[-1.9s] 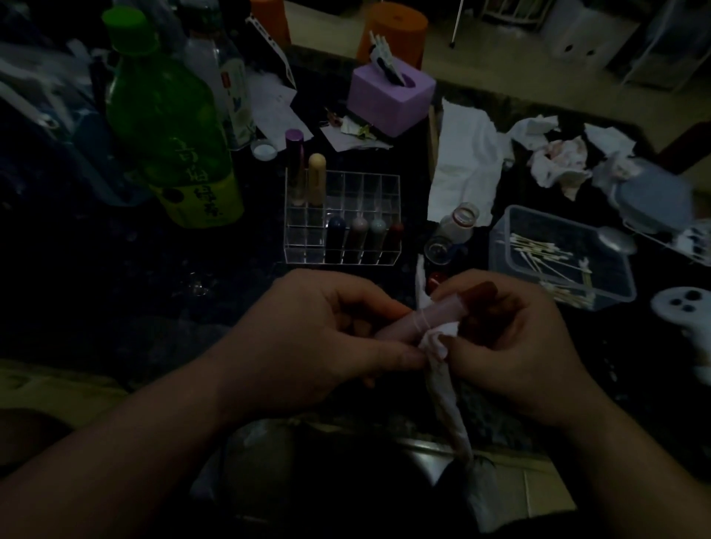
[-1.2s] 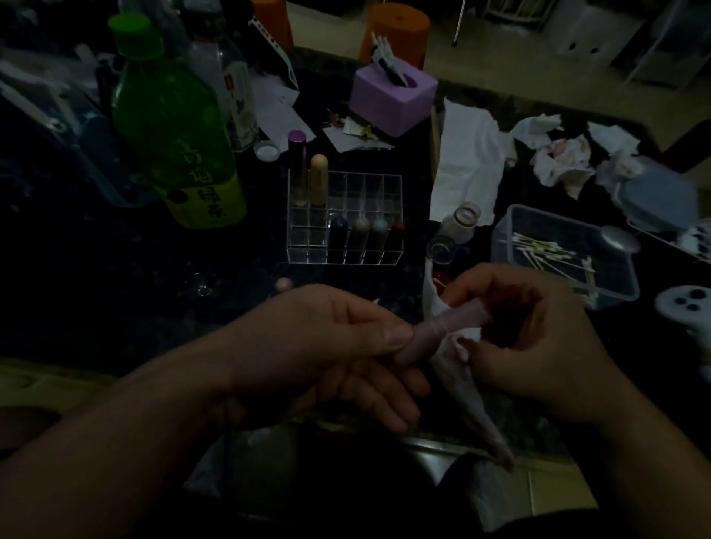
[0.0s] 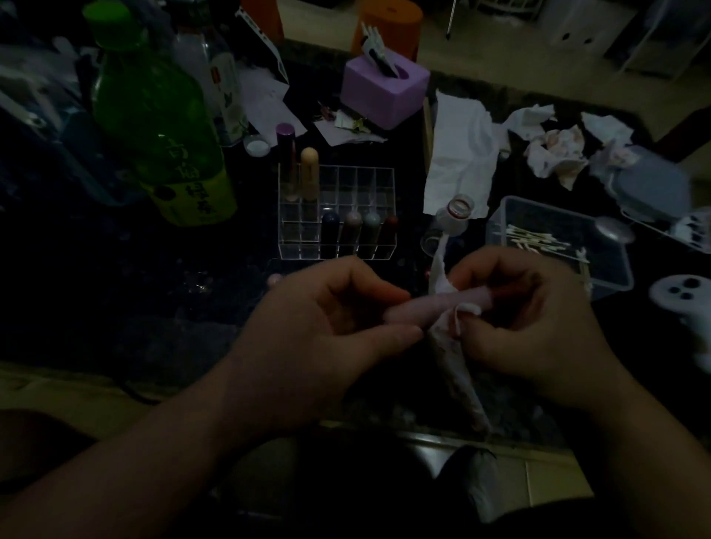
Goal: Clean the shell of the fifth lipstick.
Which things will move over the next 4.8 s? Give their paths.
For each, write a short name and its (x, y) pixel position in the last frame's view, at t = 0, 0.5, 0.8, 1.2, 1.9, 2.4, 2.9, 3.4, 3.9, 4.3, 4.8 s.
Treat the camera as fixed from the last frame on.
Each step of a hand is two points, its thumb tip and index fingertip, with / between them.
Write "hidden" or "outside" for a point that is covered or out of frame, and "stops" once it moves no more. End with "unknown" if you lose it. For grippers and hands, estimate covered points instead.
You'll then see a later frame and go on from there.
pink lipstick tube: (447, 304) (444, 305) (438, 301) (433, 308) (420, 322) (393, 287) (367, 280) stops
pink lipstick cap: (273, 280) (273, 280) (273, 280) (273, 280) (273, 280) (273, 280) (273, 280) (273, 280) (273, 280) (273, 280) (297, 300)
stained white wipe: (451, 345) (451, 347) (446, 341) (447, 339) (432, 343) (416, 307) (403, 345) (422, 370) (419, 362) (424, 367) (441, 375)
left hand: (415, 339)/(403, 310) (412, 337)/(405, 304) (416, 322)/(404, 303) (420, 338)/(404, 302) (417, 341)/(405, 322) (403, 320)/(382, 293) (377, 300)/(374, 279) (372, 291)/(364, 284) (370, 293)/(357, 289) (373, 298)/(358, 288) (332, 276)/(318, 262)
right hand: (434, 329)/(448, 296) (429, 326)/(448, 297) (442, 312)/(449, 292) (442, 314)/(438, 293) (417, 328)/(425, 309) (384, 327)/(373, 308) (424, 313)/(403, 314) (436, 322)/(450, 340) (436, 307)/(430, 318) (438, 312)/(428, 318) (434, 317)/(444, 338)

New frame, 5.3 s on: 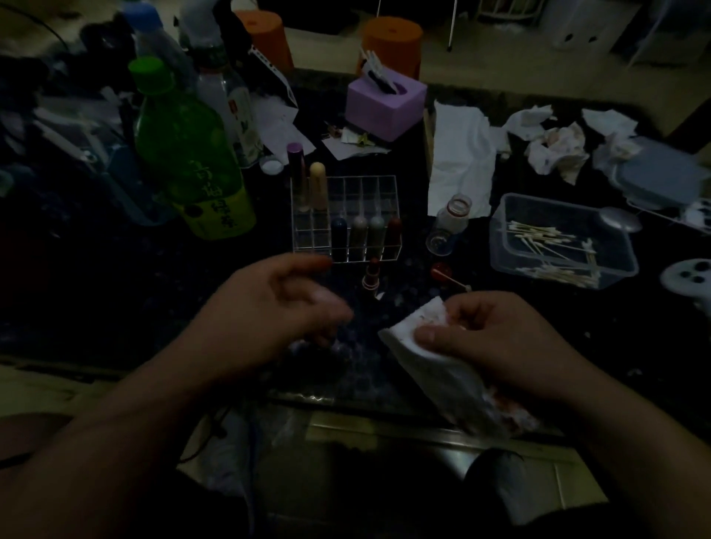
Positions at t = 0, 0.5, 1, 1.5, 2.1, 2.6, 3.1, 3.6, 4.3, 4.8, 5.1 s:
pink lipstick cap: (337, 313) (362, 311) (393, 309) (393, 312) (380, 323) (387, 308) (398, 305) (398, 309) (377, 295) (372, 344) (334, 311)
stained white wipe: (447, 371) (426, 366) (444, 348) (402, 354) (404, 291) (412, 393) (415, 308) (420, 367) (427, 354) (404, 347) (413, 345)
left hand: (343, 311)/(333, 256) (401, 343)/(400, 352) (394, 284)/(397, 306) (398, 285)/(392, 310) (388, 275)/(368, 362) (394, 305)/(392, 319) (394, 271)/(402, 328) (412, 291)/(404, 318) (369, 291)/(390, 308) (392, 328)/(377, 351) (346, 308)/(331, 317)
right hand: (415, 331)/(426, 344) (415, 325)/(409, 335) (421, 319)/(421, 333) (397, 327)/(380, 337) (392, 337)/(384, 335) (386, 349)/(371, 333) (401, 317)/(376, 312) (401, 334)/(389, 312) (439, 303)/(392, 275) (425, 319)/(418, 293) (434, 307)/(433, 284)

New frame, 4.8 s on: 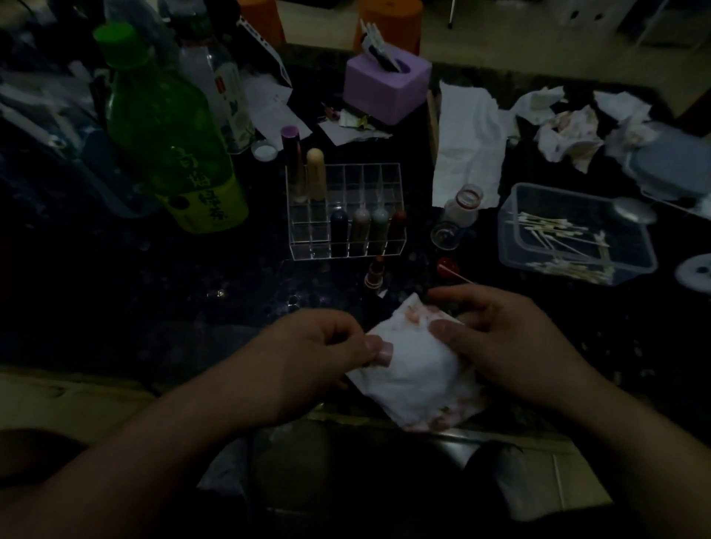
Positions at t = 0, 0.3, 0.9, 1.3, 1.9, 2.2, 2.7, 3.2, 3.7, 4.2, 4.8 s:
pink lipstick tube: (374, 276) (374, 276) (364, 273) (345, 268) (382, 250) (376, 237) (383, 260) (384, 261) (385, 260) (406, 254) (385, 290)
pink lipstick cap: (378, 352) (334, 313) (309, 286) (333, 269) (382, 234) (380, 220) (395, 232) (394, 229) (392, 230) (340, 233) (370, 273)
left hand: (402, 338)/(384, 360) (349, 312)/(332, 321) (315, 279)/(331, 277) (370, 290)/(359, 257) (397, 257)/(413, 251) (384, 244)/(405, 233) (403, 253)/(420, 253) (401, 255)/(421, 248) (397, 257)/(414, 250) (337, 236)/(363, 224) (380, 240)/(391, 281)
right hand: (434, 322)/(426, 294) (441, 307)/(439, 281) (362, 288)/(369, 272) (359, 291)/(364, 284) (387, 279)/(375, 277) (396, 271)/(370, 276) (383, 303)/(403, 296) (390, 296)/(392, 297) (387, 289)/(391, 289) (419, 284)/(412, 287) (383, 309)/(385, 302)

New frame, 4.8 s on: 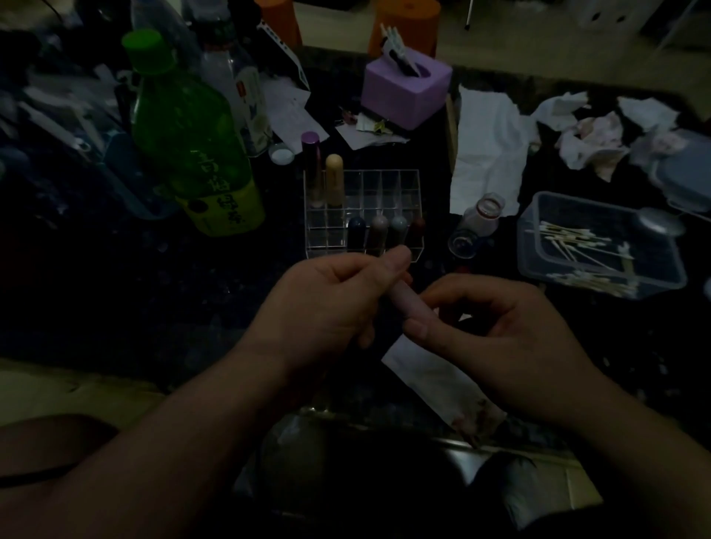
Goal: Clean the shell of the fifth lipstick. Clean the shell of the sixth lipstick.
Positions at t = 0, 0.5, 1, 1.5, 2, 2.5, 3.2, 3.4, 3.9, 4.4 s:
pink lipstick tube: (416, 310) (408, 312) (389, 301) (376, 293) (351, 210) (332, 229) (334, 244) stops
pink lipstick cap: (398, 290) (393, 281) (398, 269) (392, 253) (357, 187) (334, 207) (335, 226) stops
beige lipstick tube: (333, 190) (333, 190) (333, 190) (333, 190) (333, 190) (333, 190) (333, 190) (331, 191) (362, 191) (394, 311)
beige lipstick cap: (334, 166) (334, 166) (334, 166) (334, 166) (334, 166) (334, 166) (334, 166) (333, 168) (380, 149) (422, 273)
left hand: (405, 254)/(412, 294) (395, 242)/(435, 311) (364, 250)/(411, 291) (374, 312)/(397, 314) (274, 215)/(295, 240) (256, 199)/(281, 230) (253, 197)/(272, 222) (260, 198)/(277, 221) (333, 235)/(322, 223) (409, 323)/(407, 323)
right hand: (404, 322)/(406, 315) (395, 325)/(394, 310) (387, 303)/(394, 267) (394, 279)/(389, 231) (347, 199)/(350, 170) (330, 220)/(329, 197) (336, 174)/(358, 126) (332, 174)/(333, 142) (371, 143)/(378, 137) (420, 275)/(420, 255)

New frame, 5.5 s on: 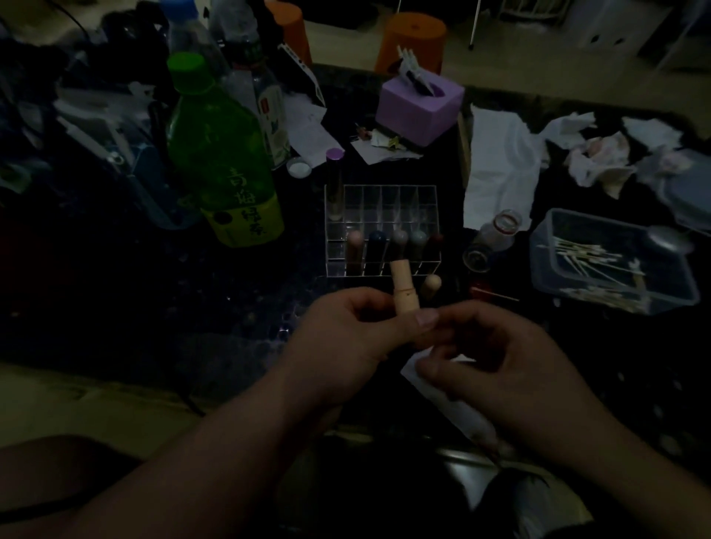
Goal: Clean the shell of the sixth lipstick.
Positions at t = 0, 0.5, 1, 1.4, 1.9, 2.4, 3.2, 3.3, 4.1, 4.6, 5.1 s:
stained white wipe: (455, 406) (455, 406) (455, 406) (455, 406) (455, 406) (454, 380) (482, 406) (498, 394) (515, 386) (521, 366) (534, 341)
beige lipstick tube: (405, 293) (442, 301) (436, 290) (432, 290) (434, 286) (403, 288) (431, 316) (442, 315) (478, 326) (501, 333) (526, 317)
left hand: (431, 319)/(424, 320) (434, 289)/(442, 279) (421, 275)/(436, 269) (421, 278)/(435, 276) (451, 319)/(459, 318) (424, 325)/(416, 311) (447, 345)/(430, 331) (456, 347)/(442, 334) (475, 372)/(471, 350) (493, 382)/(485, 358) (506, 364)/(488, 328)
right hand: (417, 366)/(417, 328) (438, 333)/(448, 325) (453, 301)/(422, 329) (450, 302)/(424, 316) (449, 302)/(418, 317) (452, 352)/(475, 338) (480, 333)/(484, 351) (480, 324)/(482, 340) (502, 367)/(490, 345) (492, 357)/(490, 342) (576, 338)/(526, 314)

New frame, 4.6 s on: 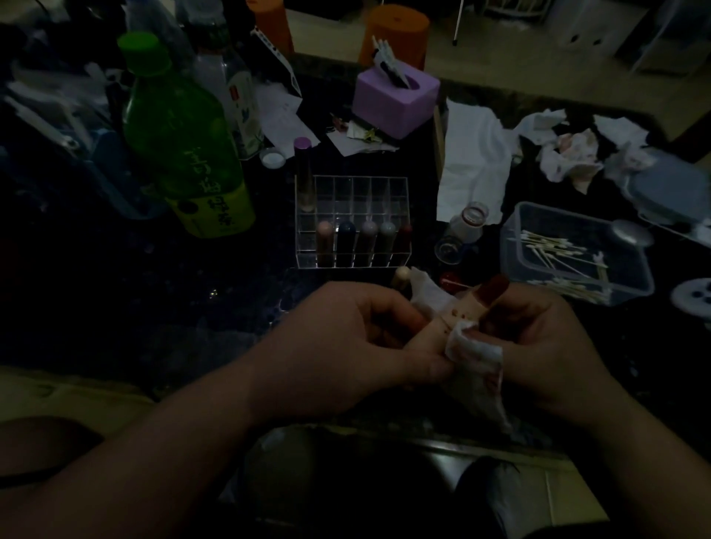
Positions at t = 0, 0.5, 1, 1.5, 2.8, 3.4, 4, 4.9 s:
stained white wipe: (469, 350) (477, 325) (478, 314) (473, 318) (498, 350) (491, 347) (494, 348) (487, 344)
beige lipstick tube: (455, 319) (473, 302) (476, 301) (469, 302) (482, 315) (477, 324) (472, 324) (468, 327)
left hand: (444, 367)/(440, 345) (455, 348)/(443, 315) (445, 324)/(451, 309) (447, 339)/(439, 317) (443, 336)/(449, 357) (449, 349)/(451, 328) (448, 345)/(449, 317) (445, 334)/(450, 332)
right hand: (439, 341)/(440, 327) (508, 320)/(472, 299) (479, 328)/(483, 308) (499, 319)/(465, 306) (516, 324)/(490, 302) (478, 346)/(486, 312) (490, 330)/(476, 297) (485, 330)/(475, 313)

